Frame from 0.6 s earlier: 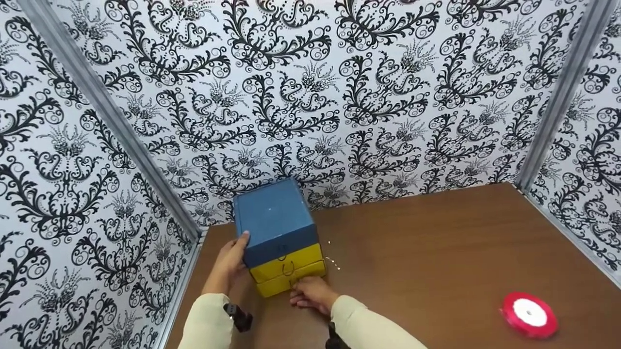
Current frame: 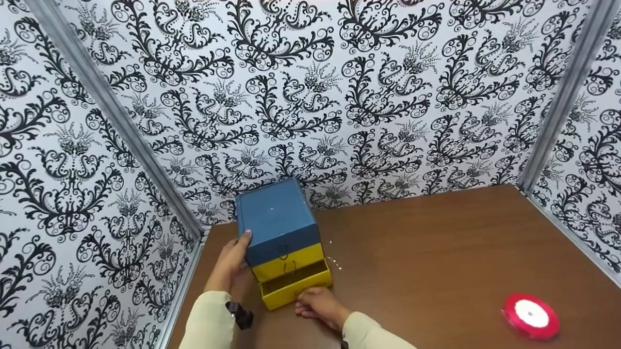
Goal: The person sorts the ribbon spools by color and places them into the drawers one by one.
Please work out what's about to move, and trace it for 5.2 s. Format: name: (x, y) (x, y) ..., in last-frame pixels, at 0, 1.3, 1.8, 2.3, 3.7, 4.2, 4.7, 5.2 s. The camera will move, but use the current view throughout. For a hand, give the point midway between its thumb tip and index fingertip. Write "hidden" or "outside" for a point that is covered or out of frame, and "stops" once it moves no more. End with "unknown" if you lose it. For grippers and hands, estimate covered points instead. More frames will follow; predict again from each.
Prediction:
yellow drawer with loop handle: (295, 286) (301, 305) (303, 313) stops
red ribbon spool: (531, 315) (531, 315) (531, 315) (531, 315) (526, 313) (450, 290) (374, 283) (327, 294)
right hand: (299, 303) outside outside unknown

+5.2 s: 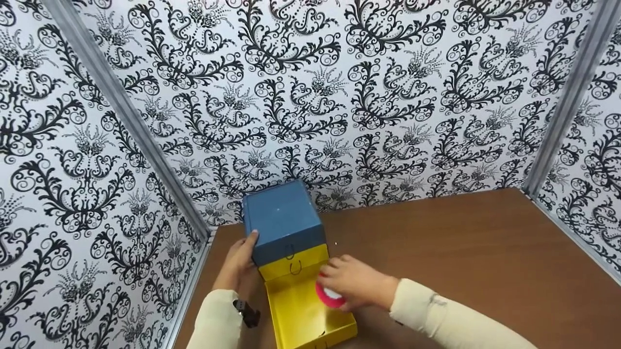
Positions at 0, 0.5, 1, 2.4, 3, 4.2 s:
yellow drawer with loop handle: (310, 312) (310, 312) (310, 312) (310, 312) (311, 312) (302, 294)
red ribbon spool: (333, 293) (317, 296) (312, 299) (317, 285) stops
right hand: (330, 298) (312, 303) (308, 306) (373, 297) outside (307, 324)

